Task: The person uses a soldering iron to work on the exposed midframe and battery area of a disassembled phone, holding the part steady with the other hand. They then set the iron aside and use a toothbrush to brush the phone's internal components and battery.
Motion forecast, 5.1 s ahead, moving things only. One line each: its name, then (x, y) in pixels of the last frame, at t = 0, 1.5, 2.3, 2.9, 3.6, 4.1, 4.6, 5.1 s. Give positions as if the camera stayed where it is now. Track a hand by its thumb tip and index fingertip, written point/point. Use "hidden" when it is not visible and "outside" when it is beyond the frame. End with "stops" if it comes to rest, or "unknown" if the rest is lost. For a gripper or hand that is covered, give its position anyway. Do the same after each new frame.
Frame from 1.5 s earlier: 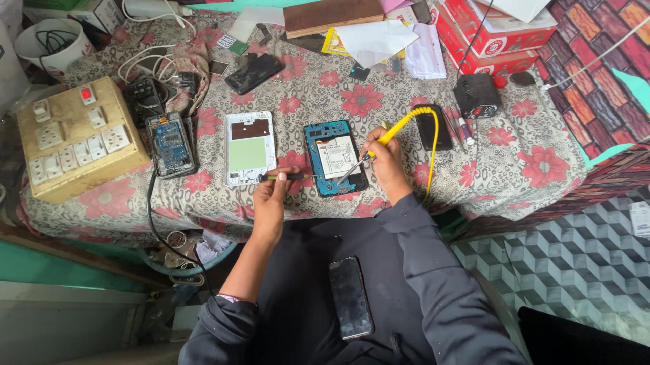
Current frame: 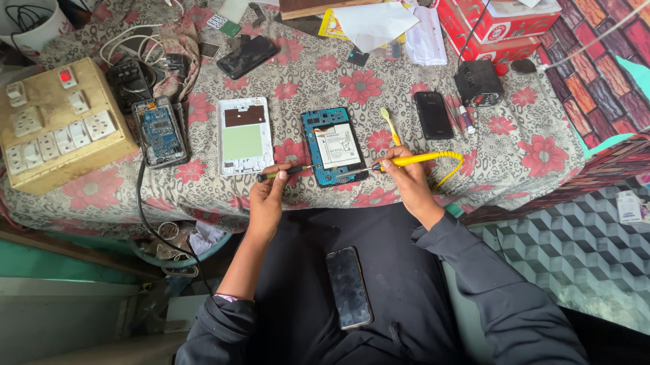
yellow soldering iron: (394, 163) (398, 160) (397, 160) (395, 160) (392, 165) (375, 192) (374, 189) (392, 171)
right hand: (385, 162)/(386, 157) (387, 158)/(389, 157) (383, 159)/(386, 158) (382, 158)/(385, 156) (378, 164)/(383, 160) (356, 187)/(363, 182) (353, 182)/(360, 175) (377, 171)/(383, 165)

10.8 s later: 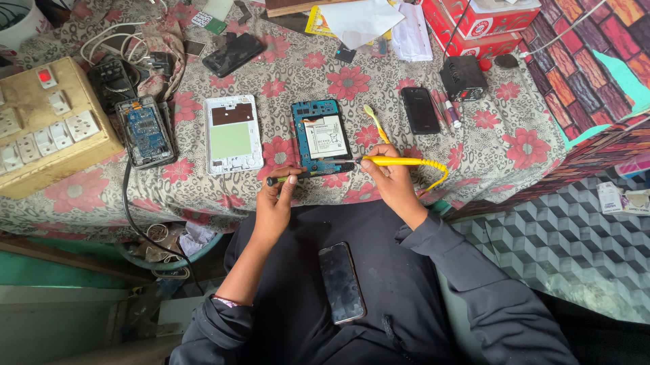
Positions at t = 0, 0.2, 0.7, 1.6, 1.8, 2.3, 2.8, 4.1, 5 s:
yellow soldering iron: (378, 161) (376, 162) (376, 162) (377, 162) (379, 161) (390, 157) (391, 157) (377, 139) (367, 109)
right hand: (364, 164)/(370, 156) (360, 166)/(365, 159) (361, 165)/(366, 159) (361, 164)/(366, 158) (363, 162)/(368, 156) (375, 157)/(377, 155) (376, 155)/(380, 152) (362, 136)/(366, 133) (349, 100)/(354, 100)

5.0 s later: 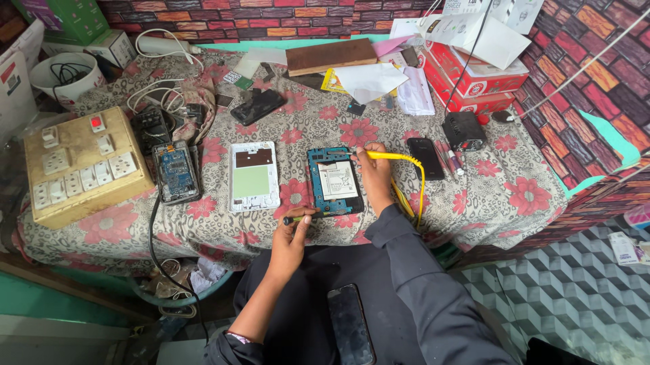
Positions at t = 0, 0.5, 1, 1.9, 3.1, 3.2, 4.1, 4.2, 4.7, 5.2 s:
yellow soldering iron: (375, 155) (382, 157) (383, 157) (381, 157) (360, 162) (360, 163) (380, 157) (378, 157) (376, 161) (378, 179)
green and black screwdriver: (307, 217) (307, 217) (308, 216) (308, 216) (309, 215) (309, 216) (309, 215) (308, 214) (292, 207) (299, 216)
left hand: (309, 218)/(314, 214) (308, 218)/(314, 214) (308, 217)/(315, 213) (310, 216)/(316, 212) (310, 217)/(317, 211) (311, 216)/(317, 211) (314, 216)/(317, 208) (314, 214)/(317, 204) (299, 209)/(299, 198) (306, 215)/(307, 205)
right hand: (358, 147)/(363, 147) (366, 149)/(371, 150) (370, 148)/(375, 149) (367, 148)/(372, 149) (343, 161)/(349, 157) (343, 163)/(349, 159) (368, 151)/(372, 147) (366, 151)/(366, 146) (363, 156)/(364, 150) (365, 175)/(364, 168)

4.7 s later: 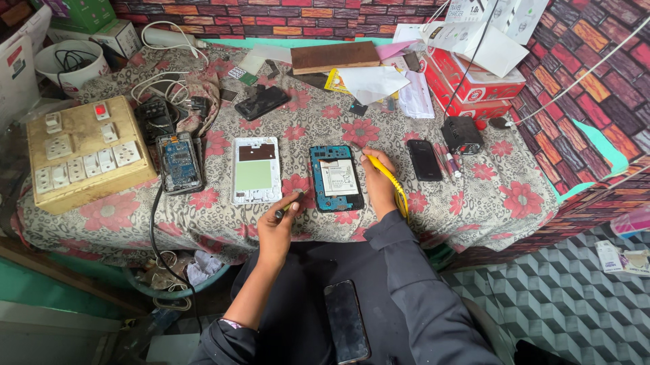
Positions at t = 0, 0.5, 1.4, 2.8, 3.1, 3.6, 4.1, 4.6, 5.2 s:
yellow soldering iron: (375, 162) (376, 179) (509, 164) (491, 145) stops
green and black screwdriver: (290, 204) (297, 213) (289, 216) (300, 234) (282, 228) (262, 184) (252, 186) (259, 191) (259, 191)
yellow toothbrush: (399, 199) (399, 199) (399, 199) (399, 199) (399, 199) (382, 200) (380, 201) (383, 204) (334, 191)
left hand: (296, 206)/(297, 195) (303, 212)/(305, 203) (294, 218)/(297, 206) (305, 239)/(308, 228) (280, 242)/(287, 221) (260, 204)/(266, 187) (252, 209)/(252, 195) (332, 241)/(323, 207) (337, 239)/(327, 211)
right hand: (362, 157)/(362, 151) (363, 176)/(362, 169) (493, 152)/(509, 154) (412, 238)/(422, 208) (383, 237)/(386, 209) (379, 239)/(381, 215) (375, 241)/(377, 218) (386, 225)/(386, 210) (349, 198)/(337, 187)

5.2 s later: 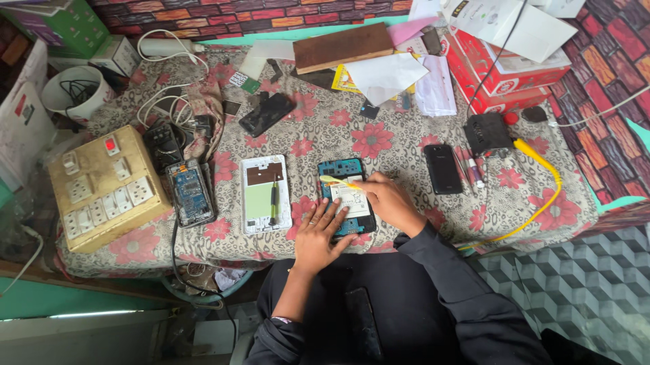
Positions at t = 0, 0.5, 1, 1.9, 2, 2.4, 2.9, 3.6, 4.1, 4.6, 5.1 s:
yellow toothbrush: (351, 186) (356, 168) (366, 184) (395, 224) (394, 238) (387, 244) (368, 249) (359, 193) (378, 161) (397, 159) (394, 162)
blue circuit board: (324, 187) (324, 187) (324, 187) (324, 187) (324, 187) (324, 187) (324, 187) (324, 187) (324, 187) (328, 186) (258, 186)
left hand: (355, 235)/(345, 208) (355, 235)/(345, 207) (356, 234)/(345, 207) (355, 236)/(346, 208) (356, 236)/(345, 208) (357, 242)/(345, 208) (358, 254)/(326, 194) (344, 234)/(310, 195) (350, 239)/(350, 221) (345, 234)/(351, 221) (275, 224)/(279, 213)
right hand: (367, 192)/(354, 182) (369, 174)/(360, 171) (380, 190)/(371, 181) (407, 234)/(394, 221) (410, 249)/(395, 236) (402, 256)/(390, 243) (379, 256)/(364, 246) (372, 197)/(361, 190) (385, 168)/(379, 156) (403, 169)/(401, 157) (400, 172)/(397, 160)

